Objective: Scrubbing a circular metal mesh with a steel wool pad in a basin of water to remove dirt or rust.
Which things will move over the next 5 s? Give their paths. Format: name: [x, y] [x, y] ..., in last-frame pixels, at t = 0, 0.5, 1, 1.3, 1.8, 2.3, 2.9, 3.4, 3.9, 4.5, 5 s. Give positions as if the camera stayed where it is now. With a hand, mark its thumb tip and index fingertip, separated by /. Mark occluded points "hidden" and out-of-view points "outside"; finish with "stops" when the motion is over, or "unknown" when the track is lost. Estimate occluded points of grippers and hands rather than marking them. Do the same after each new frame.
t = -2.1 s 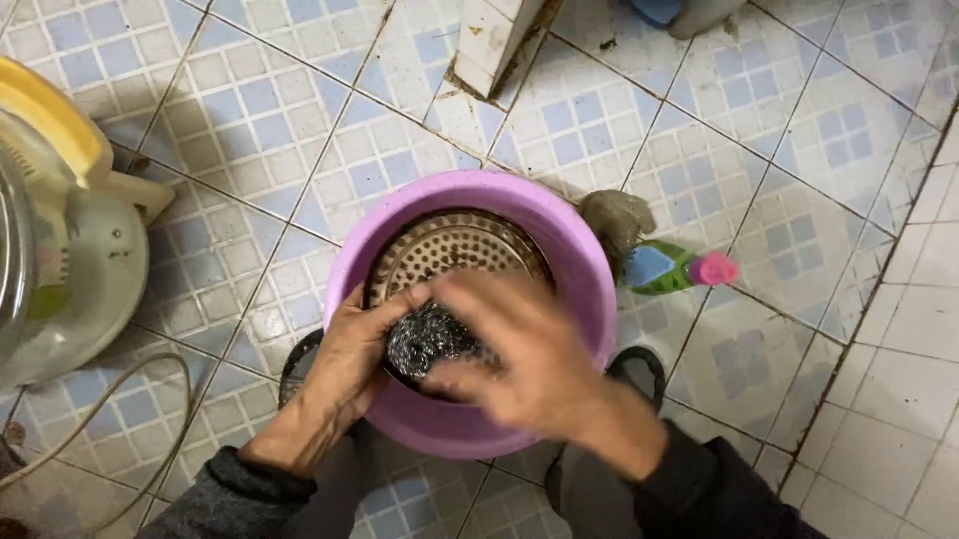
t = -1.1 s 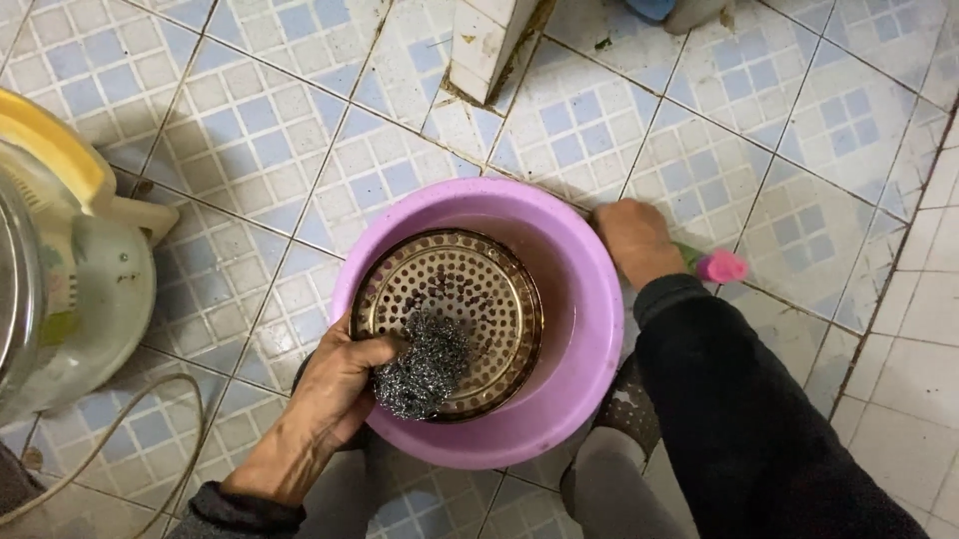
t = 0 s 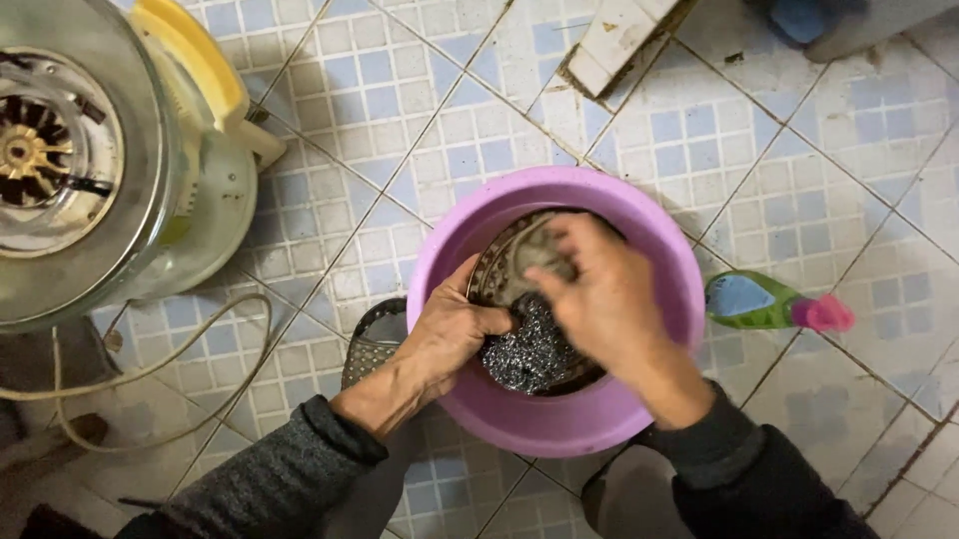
round perforated metal plate: [547, 299] [550, 294] [548, 299] [545, 294] [555, 308] [557, 306] [563, 315] [562, 316] [549, 309] [555, 325] [560, 321]
steel wool pad: [530, 349] [529, 342] [527, 348] [526, 343] [529, 358] [524, 360] [518, 379] [523, 376] [520, 356] [568, 384] [584, 371]
gray-green scouring cloth: [536, 258] [521, 259] [534, 251] [531, 252] [520, 272] [515, 284] [481, 295] [491, 294] [557, 231] [586, 264] [638, 304]
left hand: [511, 330]/[510, 259] [514, 327]/[511, 256] [507, 329]/[506, 255] [501, 330]/[507, 250] [500, 345]/[509, 267] [503, 336]/[510, 249] [510, 351]/[526, 246] [507, 348]/[524, 258] [489, 341]/[502, 246] [524, 297]/[537, 290] [516, 288]/[518, 294]
right hand: [517, 277]/[534, 236] [530, 272]/[530, 270] [547, 253]/[541, 258] [543, 271]/[537, 248] [533, 282]/[524, 287] [525, 301]/[515, 309] [487, 309]/[481, 306] [509, 290]/[502, 318] [573, 240]/[575, 224] [604, 270]/[587, 240] [628, 322]/[636, 298]

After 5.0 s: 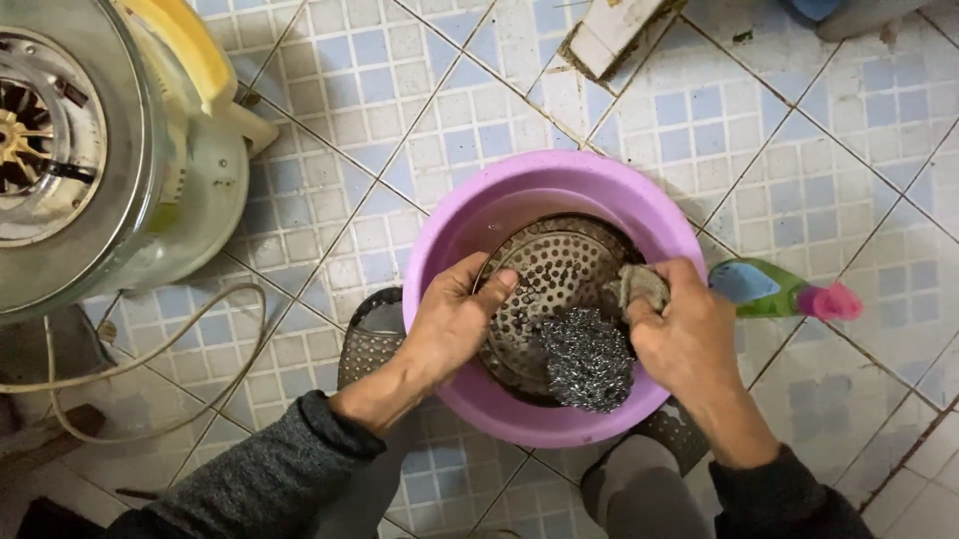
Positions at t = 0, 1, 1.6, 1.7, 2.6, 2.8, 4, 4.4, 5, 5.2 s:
round perforated metal plate: [560, 307] [548, 298] [543, 266] [544, 265] [539, 265] [544, 271] [559, 284] [574, 282] stops
steel wool pad: [584, 358] [608, 323] [594, 298] [595, 298] [592, 285] [589, 290] [555, 266] [524, 319] [548, 274] [528, 303]
gray-green scouring cloth: [640, 289] [623, 243] [742, 225] [746, 229] [680, 192] stops
left hand: [514, 273]/[517, 279] [522, 246]/[528, 264] [477, 239]/[482, 231] [479, 235]/[487, 227] [483, 258]/[484, 228] [488, 261]/[489, 228] [498, 232]/[521, 256] [499, 228]/[521, 238] [494, 234]/[516, 239] [505, 240]/[524, 246]
right hand: [630, 308]/[638, 283] [620, 267]/[628, 256] [725, 212]/[754, 188] [731, 224]/[756, 196] [693, 232]/[742, 186] [565, 338]/[599, 253] [560, 269]/[554, 255] [524, 314]/[518, 302] [549, 269]/[553, 261] [516, 324]/[516, 321]

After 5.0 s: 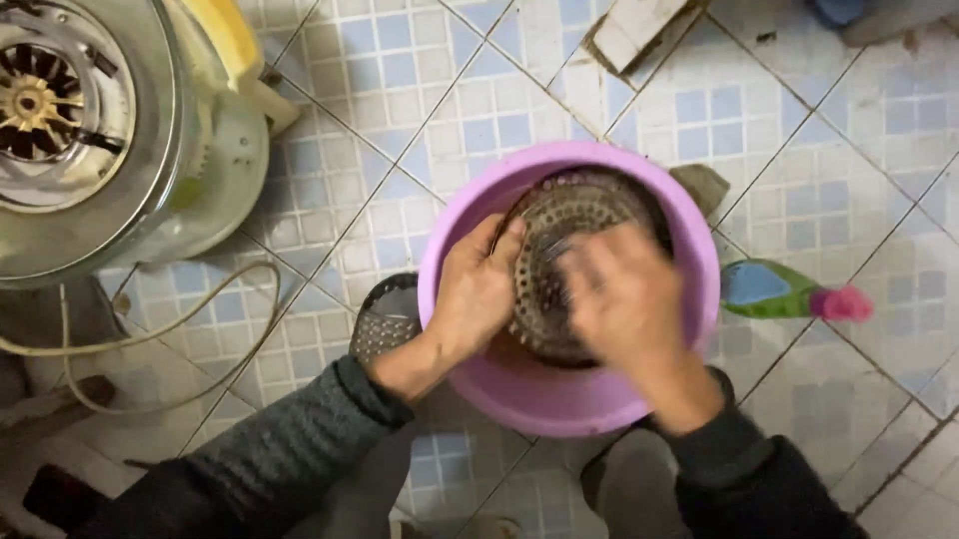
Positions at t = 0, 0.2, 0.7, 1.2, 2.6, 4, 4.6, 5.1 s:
round perforated metal plate: [584, 266] [590, 266] [587, 271] [585, 271] [588, 222] [581, 218] [580, 230] [586, 230]
steel wool pad: [566, 264] [545, 292] [561, 290] [594, 260] [568, 287] [564, 262] [566, 267] [575, 260]
left hand: [517, 221]/[537, 228] [527, 227]/[545, 235] [524, 231]/[539, 242] [526, 234]/[546, 249] [555, 255]/[561, 258] [533, 244]/[544, 265] [536, 244]/[551, 255] [541, 240]/[555, 253]
right hand: [568, 259]/[573, 251] [532, 312]/[533, 309] [548, 297]/[554, 296] [584, 246]/[587, 240] [562, 288]/[562, 285] [581, 260]/[576, 268] [566, 286]/[569, 301] [590, 257]/[587, 257]

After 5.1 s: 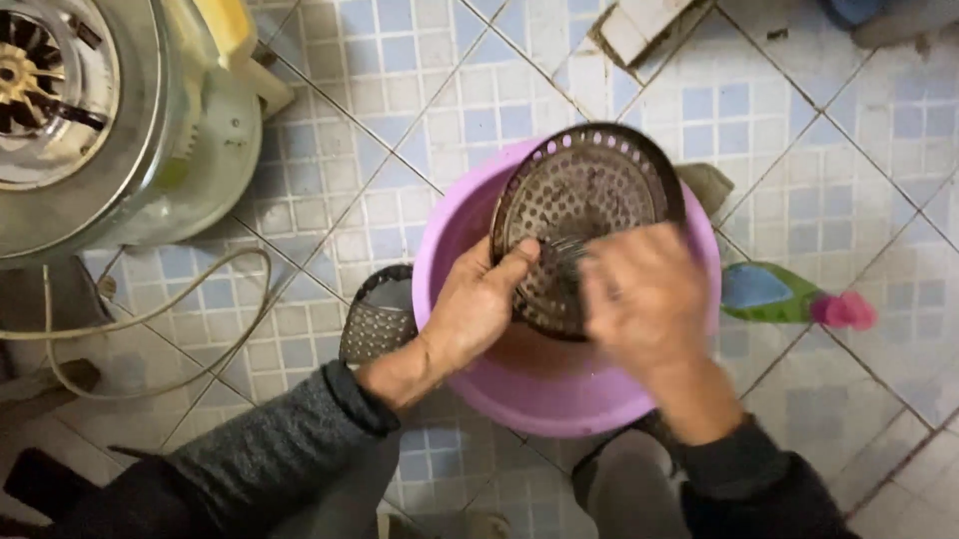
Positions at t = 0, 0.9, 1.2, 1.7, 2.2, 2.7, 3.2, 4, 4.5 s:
round perforated metal plate: [587, 231] [601, 246] [591, 254] [583, 253] [596, 262] [586, 264] [589, 234] [595, 276] [595, 273]
steel wool pad: [575, 260] [552, 277] [559, 274] [620, 255] [540, 292] [583, 261] [640, 241] [573, 272] [594, 272]
left hand: [541, 240]/[555, 253] [540, 219]/[562, 220] [529, 232]/[550, 245] [522, 223]/[544, 237] [528, 231]/[552, 245] [531, 227]/[553, 254] [530, 221]/[550, 224] [538, 238]/[561, 252] [542, 228]/[567, 247]
right hand: [590, 258]/[587, 258] [535, 297]/[532, 297] [548, 290]/[552, 289] [603, 276]/[630, 222] [523, 310]/[519, 290] [579, 262]/[583, 248] [632, 236]/[637, 201] [568, 265]/[564, 275] [580, 245]/[583, 252]

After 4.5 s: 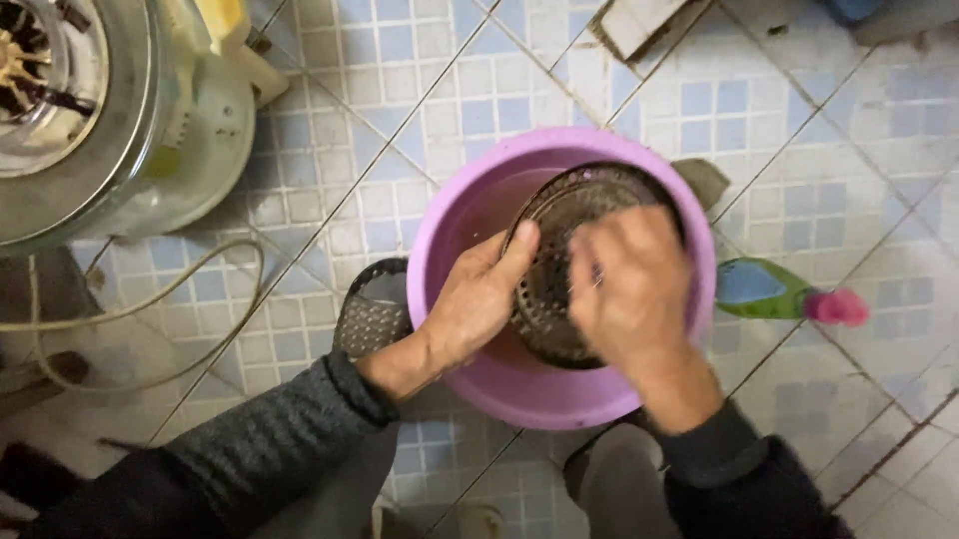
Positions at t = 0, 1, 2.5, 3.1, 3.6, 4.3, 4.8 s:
round perforated metal plate: [593, 265] [597, 277] [592, 269] [593, 288] [594, 291] [603, 298] [593, 295]
steel wool pad: [592, 264] [585, 271] [567, 271] [558, 288] [594, 278] [563, 289] [588, 262]
left hand: [541, 218]/[565, 238] [548, 231]/[569, 249] [538, 271]/[557, 250] [545, 309]/[563, 266] [551, 320]/[571, 256] [548, 321]/[572, 273] [544, 316]/[570, 262]
right hand: [578, 236]/[581, 244] [574, 243]/[570, 246] [561, 271]/[559, 251] [538, 272]/[542, 272] [581, 251]/[587, 259] [546, 267]/[539, 269] [573, 243]/[577, 246]

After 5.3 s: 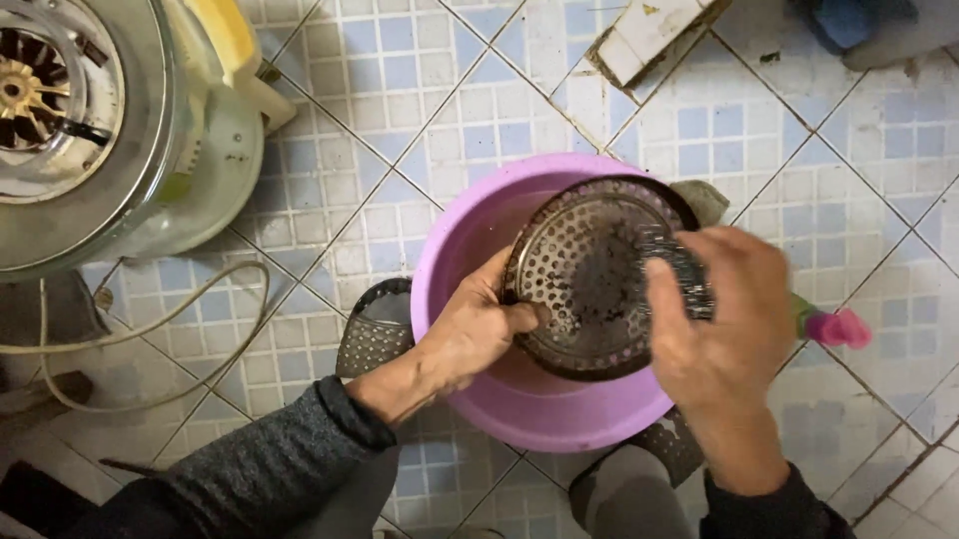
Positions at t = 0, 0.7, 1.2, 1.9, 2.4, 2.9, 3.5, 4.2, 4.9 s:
round perforated metal plate: [602, 277] [592, 304] [598, 310] [600, 309] [598, 311] [596, 302] [612, 357] outside outside
steel wool pad: [676, 273] [656, 287] [604, 303] [583, 304] [609, 292] [604, 269] [652, 330] [777, 441] outside
left hand: [541, 329]/[546, 237] [548, 306]/[558, 295] [553, 318]/[565, 304] [549, 317]/[559, 304] [545, 322]/[558, 311] [551, 312]/[561, 293] [563, 358]/[579, 313] outside/[706, 464] outside/[742, 533]
right hand: [654, 258]/[681, 237] [643, 285]/[659, 271] [589, 271]/[600, 278] [563, 288]/[566, 290] [593, 277]/[593, 281] [600, 255]/[597, 256] [627, 321]/[635, 298] [764, 429]/[788, 419] [910, 494]/[906, 480]

